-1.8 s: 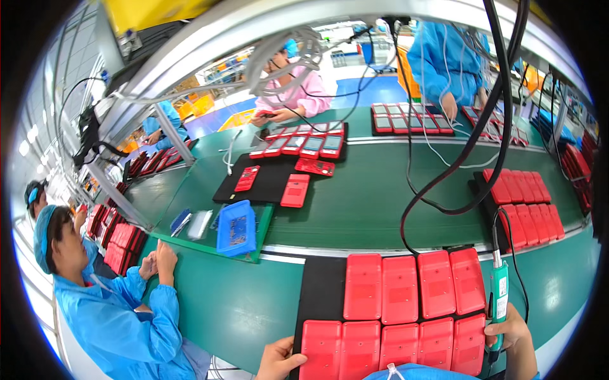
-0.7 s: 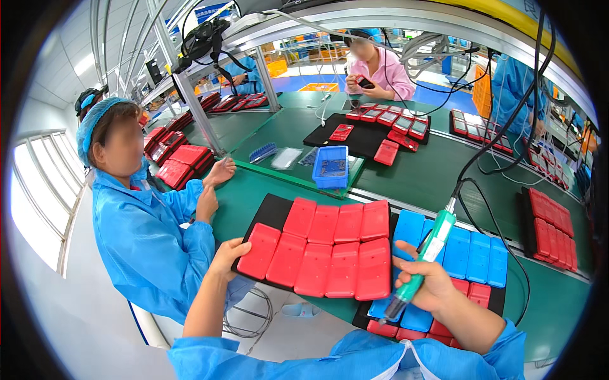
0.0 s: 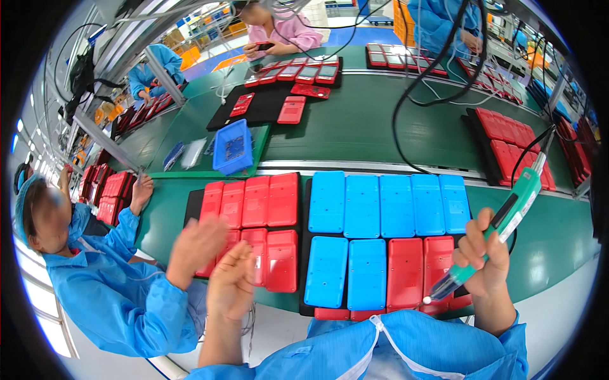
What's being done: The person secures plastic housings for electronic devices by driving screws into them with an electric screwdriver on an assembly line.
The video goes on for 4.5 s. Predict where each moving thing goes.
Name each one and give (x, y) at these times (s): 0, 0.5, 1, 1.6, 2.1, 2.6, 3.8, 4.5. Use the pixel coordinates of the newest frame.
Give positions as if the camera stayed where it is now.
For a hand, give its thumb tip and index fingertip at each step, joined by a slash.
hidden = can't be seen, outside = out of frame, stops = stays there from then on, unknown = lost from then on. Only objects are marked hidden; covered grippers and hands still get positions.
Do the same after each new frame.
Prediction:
green electric screwdriver: (497, 228) (540, 197) (542, 171) (543, 173) (541, 174) (534, 181) (534, 166) (535, 189)
left hand: (241, 264)/(243, 245) (327, 236)/(344, 236) (345, 242)/(358, 242) (402, 235)/(407, 231) (396, 228)/(409, 234) (397, 240)/(405, 238) (397, 240)/(396, 251) (437, 278)/(431, 275)
right hand: (499, 233)/(484, 223) (556, 193)/(530, 179) (555, 146)/(535, 124) (556, 157)/(547, 138) (555, 157)/(546, 143) (550, 155)/(544, 143) (547, 115)/(540, 124) (560, 166)/(553, 170)

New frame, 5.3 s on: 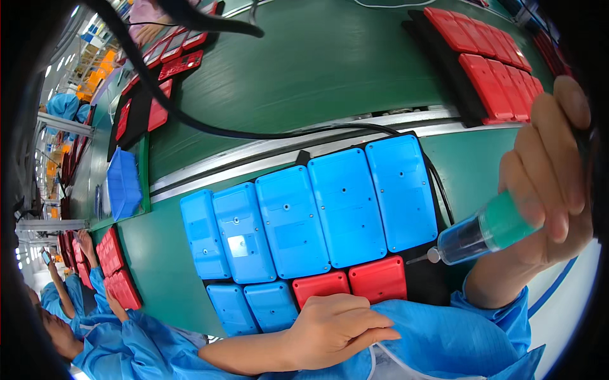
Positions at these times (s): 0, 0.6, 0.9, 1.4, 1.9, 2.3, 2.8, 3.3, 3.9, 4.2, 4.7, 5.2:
green electric screwdriver: (528, 211) (570, 231) (491, 191) (466, 199) (451, 228) (451, 228) (451, 228) (451, 228) (451, 228) (451, 228) (451, 228) (461, 189)
blue plastic housing: (346, 207) (346, 207) (346, 207) (346, 207) (346, 207) (337, 214) (186, 263) (140, 280) (106, 268) stops
left hand: (392, 334)/(380, 326) (388, 328)/(379, 317) (392, 332)/(388, 325) (391, 341)/(387, 333) (385, 338)/(389, 330) (391, 334)/(391, 327) (407, 330)/(404, 322) (422, 314)/(443, 290) (396, 328)/(408, 303) (392, 317)/(401, 295) (387, 325)/(392, 317) (384, 335)/(385, 326)

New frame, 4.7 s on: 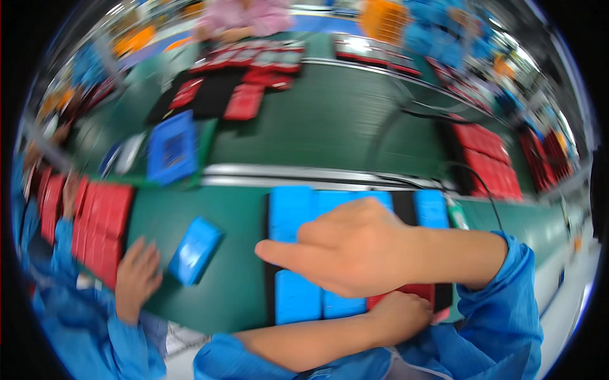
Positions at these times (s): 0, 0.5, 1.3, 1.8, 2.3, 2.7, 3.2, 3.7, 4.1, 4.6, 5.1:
green electric screwdriver: (459, 218) (467, 239) (542, 239) (539, 241) (537, 244) (535, 242) (529, 250) (523, 258) (536, 243) (537, 233) (534, 236)
left hand: (418, 322)/(419, 319) (421, 326)/(422, 319) (443, 291)/(444, 281) (442, 273)/(442, 266) (445, 273)/(444, 265) (446, 272)/(444, 265) (448, 275)/(440, 271) (447, 275)/(439, 271) (443, 279)/(446, 254) (433, 265)/(438, 241) (434, 264)/(440, 239)
right hand: (314, 264)/(278, 246) (466, 245)/(471, 230) (552, 239)/(552, 207) (551, 243)/(552, 229) (546, 246)/(546, 234) (544, 246)/(544, 232) unknown

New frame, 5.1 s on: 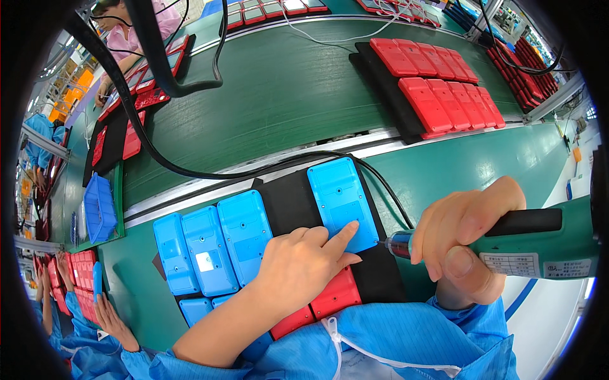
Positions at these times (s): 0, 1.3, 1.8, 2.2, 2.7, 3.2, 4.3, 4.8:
green electric screwdriver: (504, 245) (514, 221) (495, 197) (513, 236) (515, 238) (493, 244) (509, 258) (516, 170)
left hand: (351, 262)/(352, 226) (352, 241)/(340, 190) (198, 319)/(194, 306) (178, 316)/(182, 312) (166, 314)/(170, 307) (150, 322)/(157, 320) (171, 316)/(184, 319) (197, 301)/(225, 304)
right hand: (448, 256)/(473, 213) (442, 239)/(461, 196) (546, 157)/(506, 100) (571, 193)/(520, 106) (571, 214)/(520, 143) (530, 222)/(476, 154) (544, 234)/(535, 202) (526, 130)/(502, 94)

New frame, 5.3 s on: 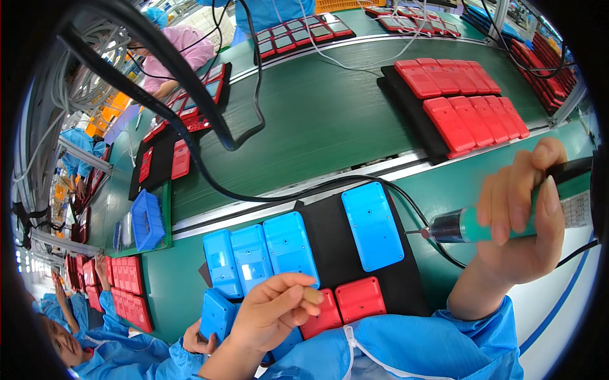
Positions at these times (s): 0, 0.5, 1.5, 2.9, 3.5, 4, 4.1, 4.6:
green electric screwdriver: (519, 211) (502, 244) (502, 305) hidden (489, 243) (477, 243) (474, 238) (481, 232)
left hand: (290, 289)/(308, 281) (302, 293)/(316, 298) (321, 269)/(343, 292) (279, 295)/(296, 285) (350, 295)/(348, 267) (379, 269)/(372, 232) stops
right hand: (552, 186)/(536, 147) (564, 194)/(534, 162) (543, 327)/(530, 259) unknown

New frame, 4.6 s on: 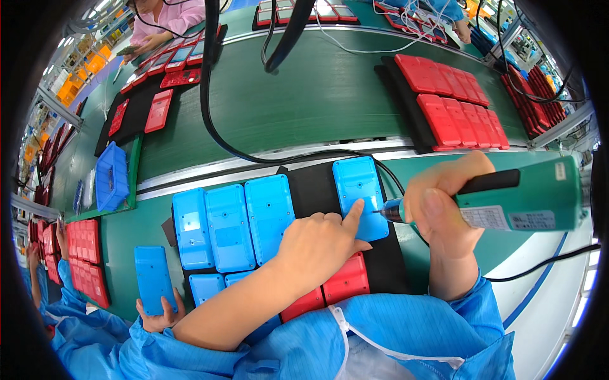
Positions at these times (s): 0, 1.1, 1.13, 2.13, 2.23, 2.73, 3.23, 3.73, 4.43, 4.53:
green electric screwdriver: (487, 201) (454, 216) (450, 209) (546, 265) (547, 263) (544, 244) (528, 229) (518, 229) (516, 219) (517, 216)
blue plastic housing: (154, 280) (158, 287) (157, 287) (455, 218) (452, 211) (448, 217) (448, 209) (444, 209) stops
left hand: (363, 247)/(357, 203) (161, 264)/(163, 267) (159, 265)/(162, 268) (442, 189)/(433, 199) (438, 185)/(429, 195) (406, 215)/(439, 188) (412, 225)/(424, 190) (412, 224)/(423, 192) stops
right hand: (418, 201)/(440, 196) (547, 195)/(398, 139) (534, 185)/(360, 150) (563, 282)/(551, 224) (562, 278)/(550, 221) (562, 267)/(537, 194) (544, 231)/(528, 182) (538, 253)/(523, 179) (517, 209)/(495, 176) (525, 214)/(498, 174)

